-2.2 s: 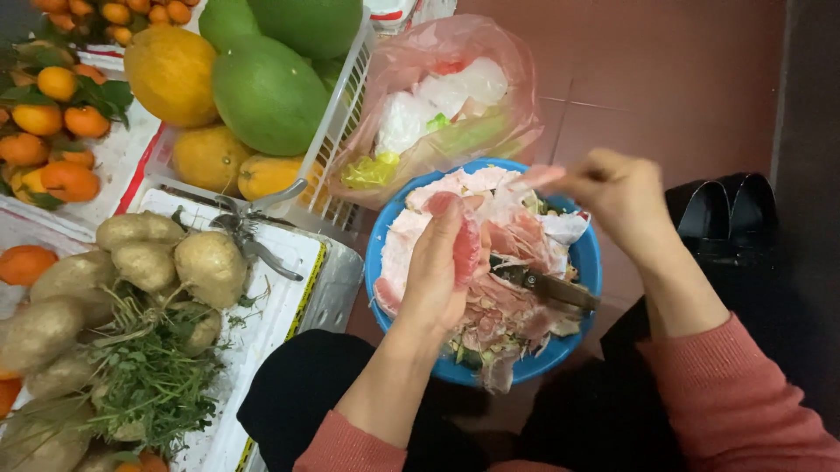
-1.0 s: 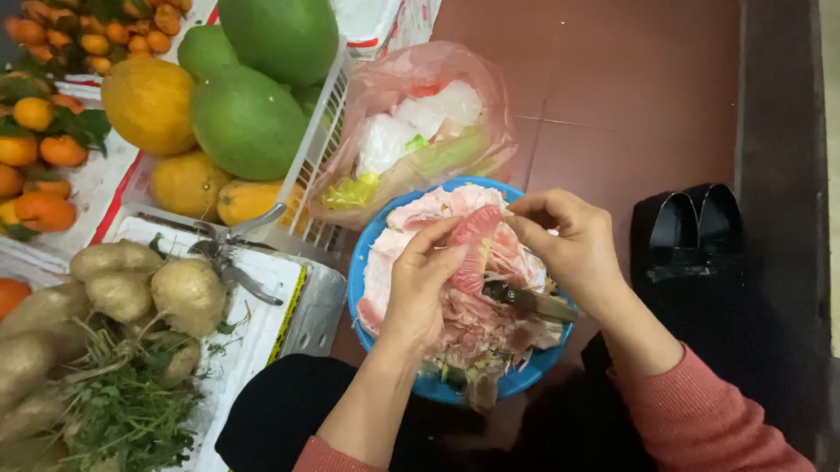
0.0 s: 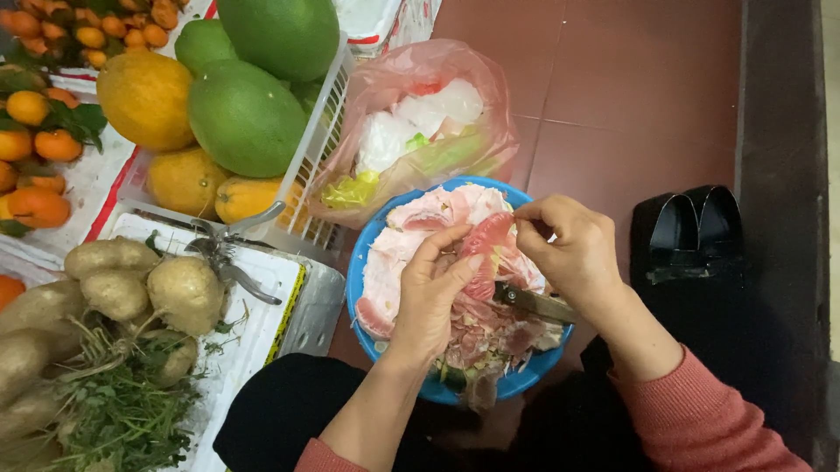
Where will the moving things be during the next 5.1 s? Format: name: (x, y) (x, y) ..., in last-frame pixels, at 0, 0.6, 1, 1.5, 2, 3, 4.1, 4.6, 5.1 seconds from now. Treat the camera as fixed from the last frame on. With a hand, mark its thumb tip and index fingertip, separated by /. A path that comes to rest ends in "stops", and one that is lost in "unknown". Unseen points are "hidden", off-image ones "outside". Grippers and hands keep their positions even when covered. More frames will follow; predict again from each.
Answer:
peeled pink pomelo segment: (483, 250) (476, 265) (486, 260) (462, 261) (466, 260) (434, 239) (432, 249) (460, 246) (469, 253)
left hand: (490, 261)/(473, 224) (467, 249)/(478, 220) (481, 254)/(493, 229) (435, 232)/(463, 225) (460, 244)/(466, 233) (416, 220)/(416, 205) (404, 223)/(429, 219) (447, 239)/(440, 209) (463, 243)/(463, 218)
right hand: (519, 225)/(516, 219) (515, 240)/(511, 236) (507, 253)/(503, 246) (498, 239)/(494, 225) (490, 247)/(493, 239) (450, 277)/(458, 276) (498, 255)/(503, 231) (468, 248)/(474, 243) (485, 244)/(485, 239)

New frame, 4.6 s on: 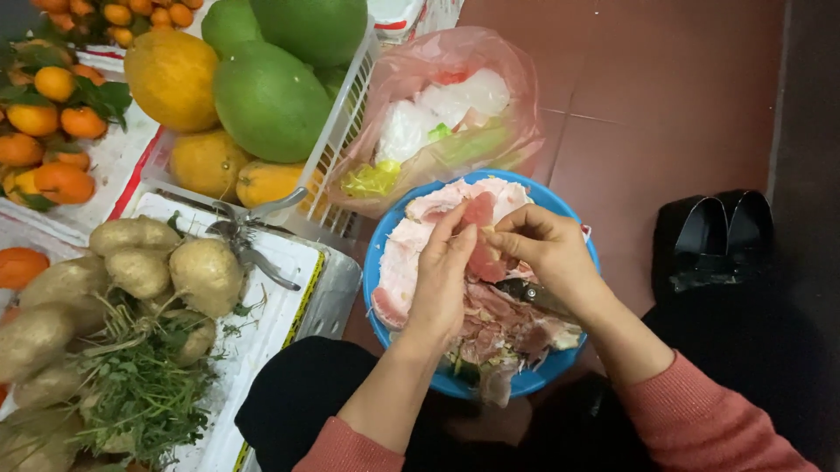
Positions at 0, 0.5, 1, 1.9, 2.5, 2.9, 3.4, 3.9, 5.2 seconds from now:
left hand: (469, 230)/(463, 199) (485, 235)/(485, 210) (490, 237)/(489, 213) (483, 236)/(485, 219) (494, 236)/(473, 204) (492, 235)/(473, 204) (492, 240)/(483, 208) (481, 235)/(477, 210) (469, 228)/(466, 205)
right hand: (490, 241)/(496, 235) (507, 236)/(508, 232) (508, 237)/(507, 230) (507, 240)/(514, 234) (508, 244)/(512, 235) (500, 248)/(500, 239) (505, 247)/(505, 236) (509, 248)/(513, 239) (496, 252)/(495, 246)

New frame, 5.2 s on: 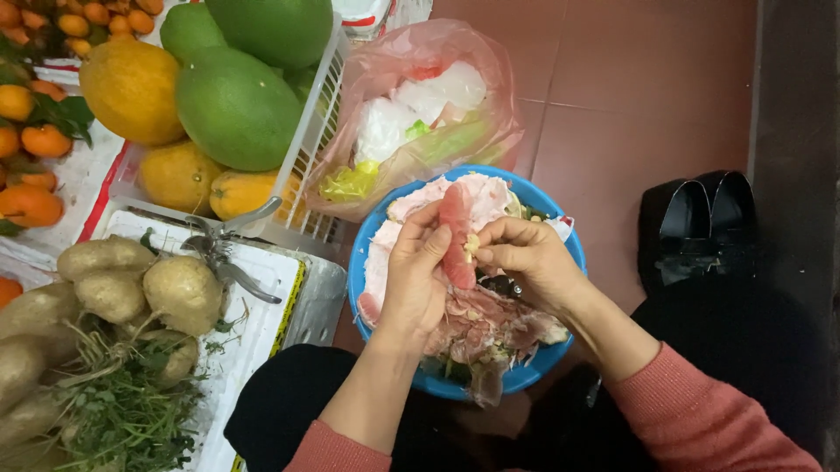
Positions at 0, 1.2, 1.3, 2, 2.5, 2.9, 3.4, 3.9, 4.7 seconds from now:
peeled pink pomelo segment: (457, 237) (461, 238) (460, 238) (462, 240) (450, 239) (441, 235) (421, 235) (407, 248) (407, 257)
knife with wooden handle: (507, 287) (507, 287) (507, 287) (507, 287) (507, 287) (507, 287) (507, 287) (486, 328) (516, 311)
left hand: (447, 229)/(443, 204) (443, 224)/(447, 201) (441, 225)/(447, 202) (444, 224)/(450, 203) (428, 224)/(440, 204) (420, 218)/(429, 195) (383, 215)/(414, 198) (355, 225)/(404, 208) (377, 229)/(389, 212)
right hand: (477, 252)/(476, 245) (473, 267)/(471, 259) (473, 266)/(472, 257) (472, 268)/(471, 260) (474, 265)/(473, 257) (471, 269)/(476, 246) (533, 275)/(520, 240) (509, 294)/(508, 282) (543, 284)/(544, 258)

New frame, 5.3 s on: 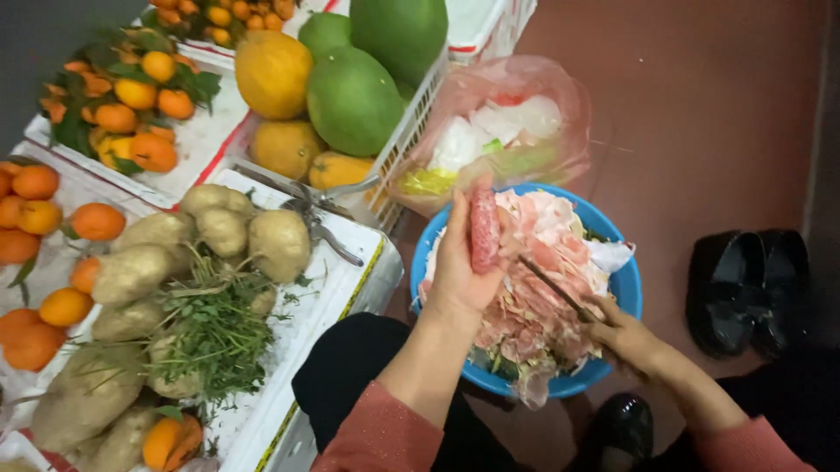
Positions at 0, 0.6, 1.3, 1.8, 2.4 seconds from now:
peeled pink pomelo segment: (484, 228) (502, 234) (511, 235) (538, 268) (536, 260)
knife with wooden handle: (574, 303) (600, 279) (563, 313) (560, 290) (580, 267)
left hand: (452, 194)/(486, 181) (483, 204)/(505, 171) (499, 214)/(506, 179) (536, 244)/(540, 214) (527, 222)/(533, 192)
right hand: (590, 329)/(581, 302) (608, 330)/(597, 285) (567, 357)/(571, 292) (561, 333)/(575, 265) (576, 287)/(585, 269)

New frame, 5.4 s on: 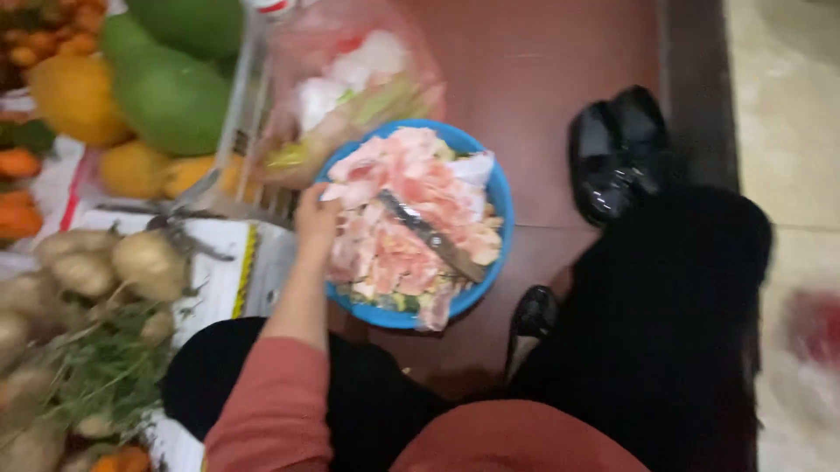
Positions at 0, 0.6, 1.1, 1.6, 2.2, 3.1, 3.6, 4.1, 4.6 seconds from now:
knife with wooden handle: (434, 239) (449, 246) (441, 234) (471, 235) (410, 289) (399, 286) (409, 282) (388, 246) (392, 247)
pomelo segment with membrane: (341, 258) (341, 258) (346, 276) (327, 274) (282, 272) (235, 266) (287, 260) (328, 271) (307, 270)
left hand: (337, 203)/(325, 186) (347, 214)/(347, 213) (346, 257)/(338, 255) (376, 273)/(366, 274) (296, 217)/(311, 207) (292, 223)/(306, 214) (327, 215)/(340, 214) (365, 232)/(371, 212) (354, 226)/(363, 214)
right hand: (682, 239)/(684, 200) (469, 282)/(456, 232) (444, 258)/(441, 220) (477, 227)/(459, 271) (405, 320)/(395, 258) (394, 314)/(398, 249) (405, 304)/(398, 245) (406, 275)/(386, 244) (430, 241)/(426, 202)

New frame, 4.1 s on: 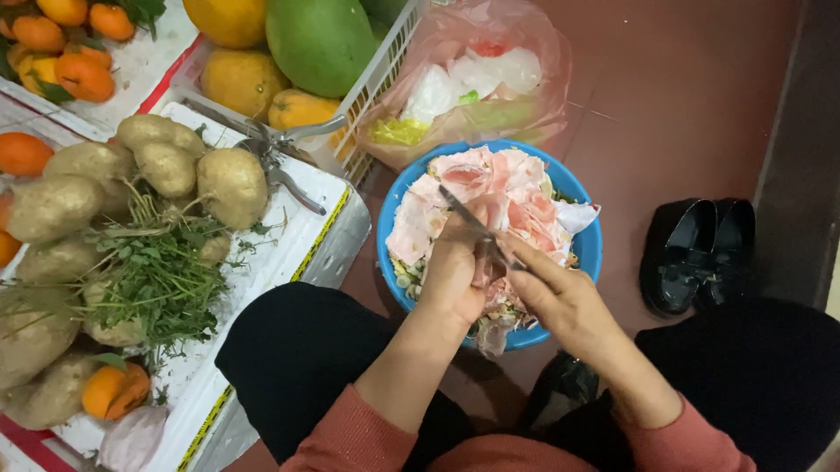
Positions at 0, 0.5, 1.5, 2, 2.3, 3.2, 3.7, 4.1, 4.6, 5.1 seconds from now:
knife with wooden handle: (492, 241) (498, 244) (510, 250) (550, 254) (565, 247) (578, 240) (576, 231) (541, 226) (531, 292) (531, 292)
pomelo segment with membrane: (487, 249) (481, 243) (488, 267) (496, 263) (500, 264) (500, 272) (515, 265) (513, 271) (490, 244) (490, 254)
left hand: (478, 220)/(487, 202) (476, 210)/(487, 201) (484, 216)/(489, 216) (503, 217)/(507, 213) (506, 219)/(511, 214) (517, 236)/(524, 222) (527, 245)/(529, 245) (523, 245)/(526, 244) (484, 199)/(483, 212) (490, 208)/(490, 210)
right hand: (517, 278)/(502, 240) (571, 253)/(561, 211) (505, 277)/(499, 226) (570, 252)/(544, 216) (583, 247)/(554, 210) (598, 244)/(570, 207) (595, 245)/(577, 206) (543, 243)/(544, 215) (501, 269)/(502, 257) (500, 272)/(497, 266)

